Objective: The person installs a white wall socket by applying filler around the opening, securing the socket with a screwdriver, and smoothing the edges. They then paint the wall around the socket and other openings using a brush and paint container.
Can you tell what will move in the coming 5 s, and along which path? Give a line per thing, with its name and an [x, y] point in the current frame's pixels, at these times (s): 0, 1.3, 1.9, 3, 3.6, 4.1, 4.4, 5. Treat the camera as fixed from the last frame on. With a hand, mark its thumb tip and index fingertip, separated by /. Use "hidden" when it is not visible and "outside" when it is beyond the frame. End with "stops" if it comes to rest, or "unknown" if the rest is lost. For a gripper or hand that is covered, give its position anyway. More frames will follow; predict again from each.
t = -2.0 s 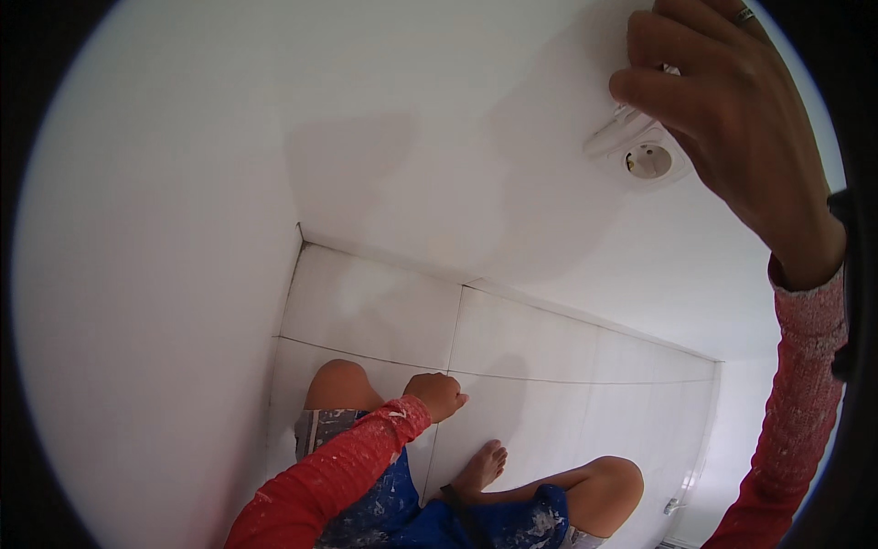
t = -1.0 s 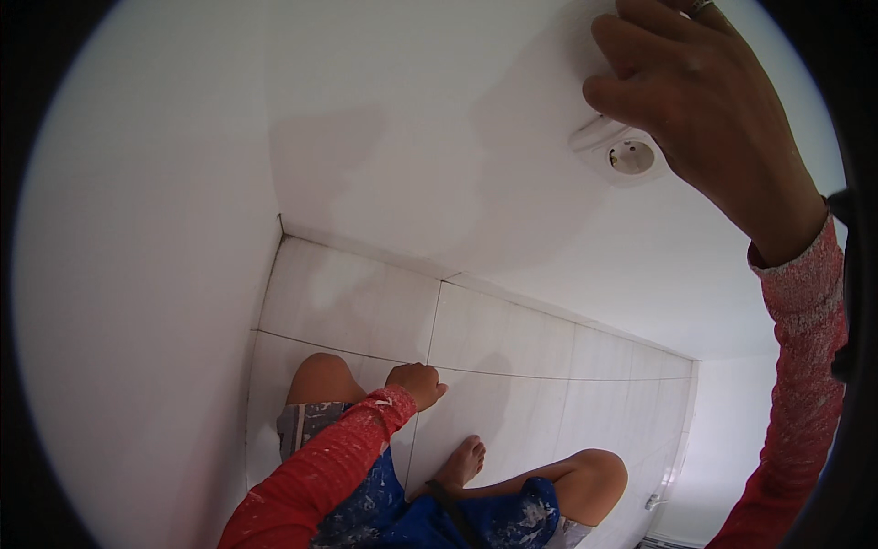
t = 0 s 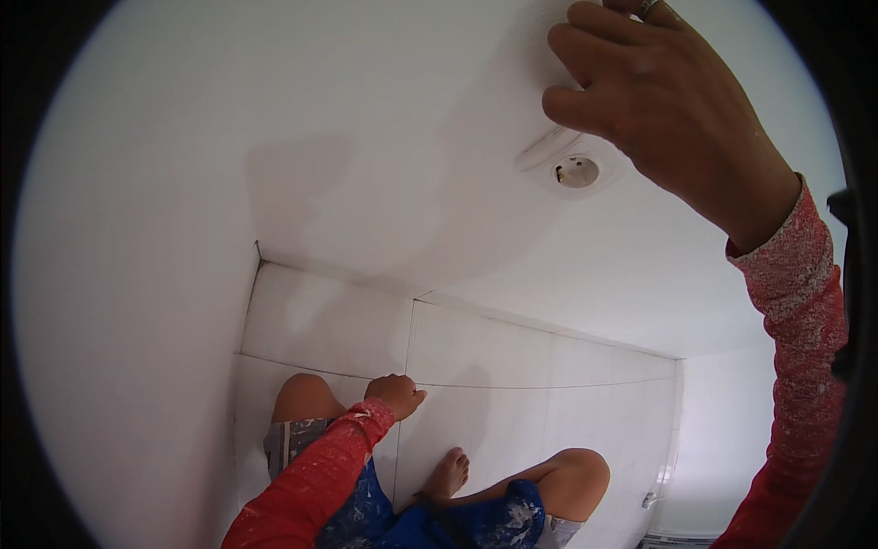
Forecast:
small metal utility knife: hidden [550, 394] [536, 403] [641, 129] [631, 134] [646, 135] [676, 212] [500, 198]
left hand: [424, 395]/[407, 401] [451, 234]/[444, 219] [524, 144]/[510, 144] [429, 433]/[419, 438] [426, 425]/[417, 429] [423, 411]/[416, 420] [433, 413]/[424, 427] [409, 402]/[405, 409]
right hand: [599, 106]/[631, 120] [560, 398]/[563, 392] [541, 409]/[540, 402] [674, 140]/[670, 125] [681, 143]/[659, 125] [686, 153]/[675, 129] [668, 226]/[681, 214] [496, 217]/[511, 220]

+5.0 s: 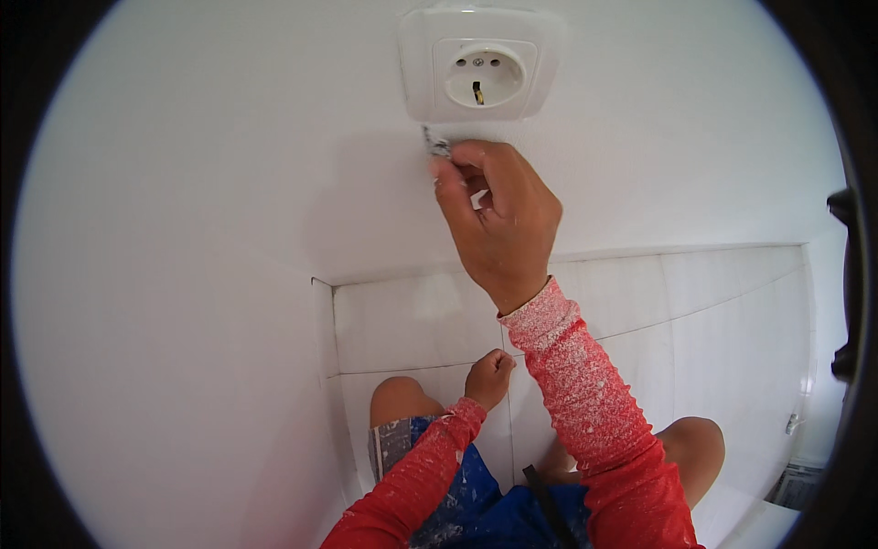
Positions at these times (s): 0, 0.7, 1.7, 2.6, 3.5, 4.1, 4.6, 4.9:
small metal utility knife: [439, 145] [606, 109] [595, 431] hidden hidden hidden hidden hidden
left hand: [509, 358]/[509, 365] [501, 357]/[502, 372] [371, 157]/[387, 72] [493, 375]/[485, 376] [403, 516]/[404, 499] [662, 543]/[671, 508] unknown
right hand: [448, 164]/[463, 159] [617, 143]/[633, 140] [610, 438]/[616, 427] [628, 461]/[621, 458] [652, 531]/[633, 532] unknown

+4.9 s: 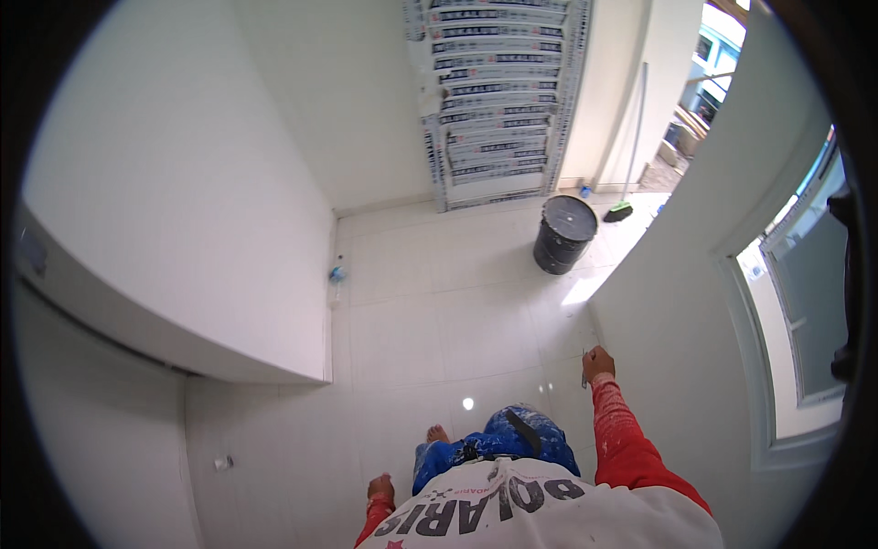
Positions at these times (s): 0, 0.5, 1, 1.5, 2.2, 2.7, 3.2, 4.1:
small metal utility knife: [584, 371] [583, 286] [573, 210] [607, 163] [586, 146] [573, 137] [557, 164] [521, 218]
left hand: [384, 470]/[389, 479] [378, 308]/[378, 299] [540, 199]/[544, 214] [609, 158]/[608, 164] [531, 157]/[527, 165] [579, 139]/[574, 150] [530, 189]/[528, 195] [521, 215]/[521, 219]
right hand: [585, 356]/[589, 359] [593, 385]/[596, 391] [578, 199]/[576, 204] [613, 168]/[603, 164] [623, 254]/[619, 257] [705, 156]/[694, 160] [605, 261]/[606, 274] [538, 198]/[536, 206]

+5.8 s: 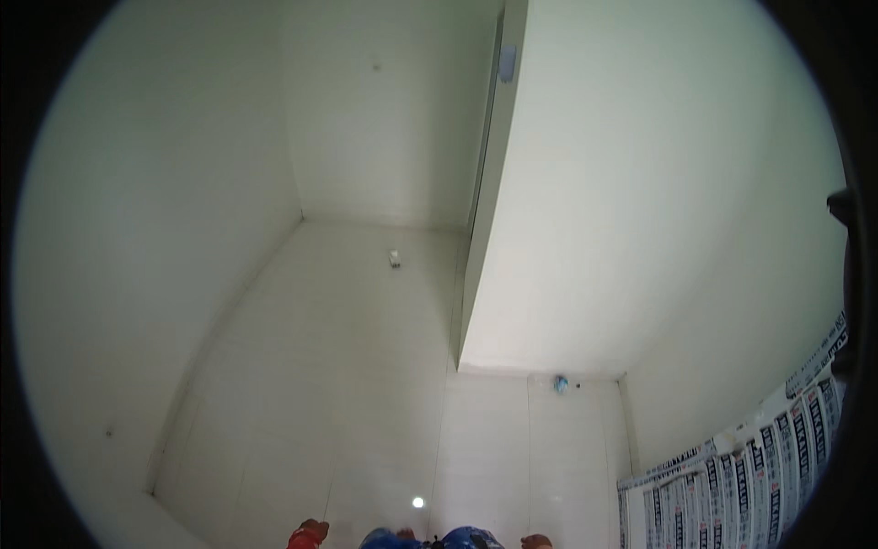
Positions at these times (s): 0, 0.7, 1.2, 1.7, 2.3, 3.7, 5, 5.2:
white rectangular paint container: [395, 257] [395, 257] [395, 257] [395, 257] [395, 257] [418, 198] [420, 162] [420, 164]
wide paint brush: [395, 264] [395, 264] [395, 264] [395, 264] [395, 264] [425, 192] [421, 149] [421, 148]
left hand: [326, 526]/[321, 534] [309, 422]/[308, 422] [321, 319]/[317, 324] [350, 253]/[351, 257] [373, 269]/[369, 275] [414, 199]/[423, 205] [427, 165]/[425, 175] [427, 167]/[425, 178]
right hand: [514, 544]/[516, 544] [441, 370]/[450, 373] [417, 327]/[420, 331] [437, 288]/[438, 293] [396, 274]/[401, 274] [421, 197]/[426, 197] [419, 156]/[424, 158] [419, 156]/[424, 157]

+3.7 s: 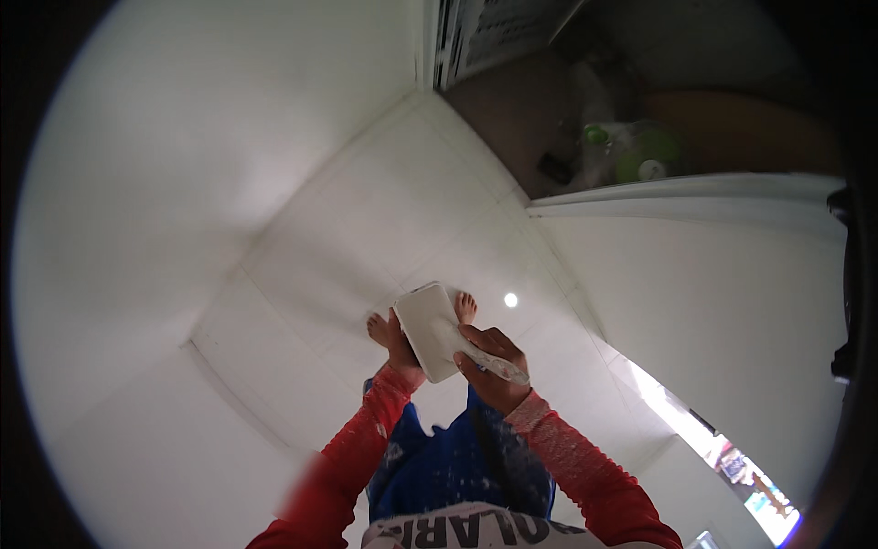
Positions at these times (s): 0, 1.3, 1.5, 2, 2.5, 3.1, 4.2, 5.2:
white rectangular paint container: [431, 331] [481, 429] [484, 428] [498, 427] [506, 451] [579, 468] [691, 396] [718, 366]
wide paint brush: [476, 353] outside outside outside outside outside hidden hidden
left hand: [389, 308]/[432, 296] [459, 382]/[494, 407] [462, 378]/[496, 400] [476, 377]/[513, 399] [497, 405]/[532, 419] [619, 438]/[604, 447] [734, 365]/[713, 415] [757, 337]/[736, 391]
right hand: [463, 355]/[466, 331] [520, 531]/[550, 515] [519, 530]/[550, 518] outside/[531, 528] outside/[572, 546] outside/[622, 542] unknown

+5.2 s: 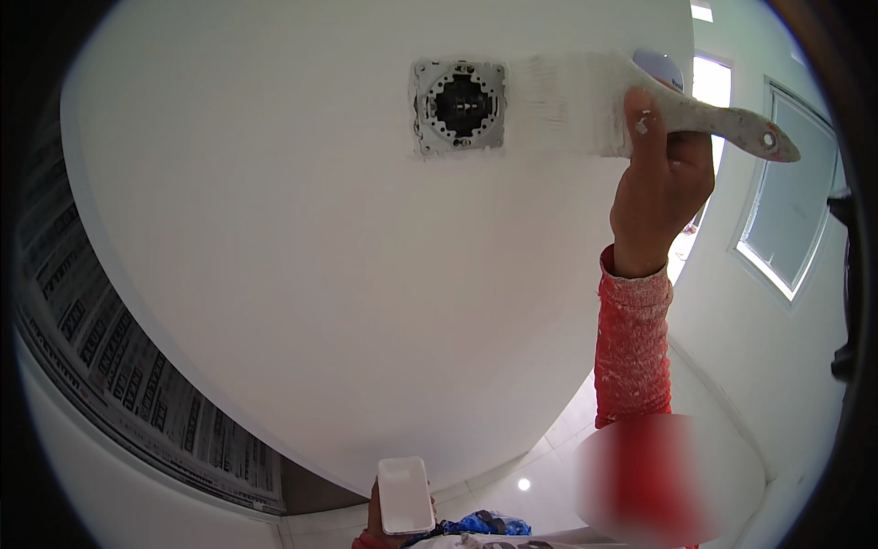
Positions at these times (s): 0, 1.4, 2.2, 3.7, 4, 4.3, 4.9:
wide paint brush: [634, 107] [617, 134] [615, 66] outside outside outside outside
left hand: [377, 475]/[426, 481] [374, 467]/[419, 471] [371, 466]/[418, 471] [367, 467]/[406, 463] [364, 469]/[405, 468] [358, 472]/[402, 470] [357, 472]/[399, 471]
right hand: [634, 97]/[645, 84] [624, 112]/[625, 104] [618, 37]/[633, 31] [541, 23]/outside [467, 16]/outside [459, 12]/outside [461, 23]/[462, 1]

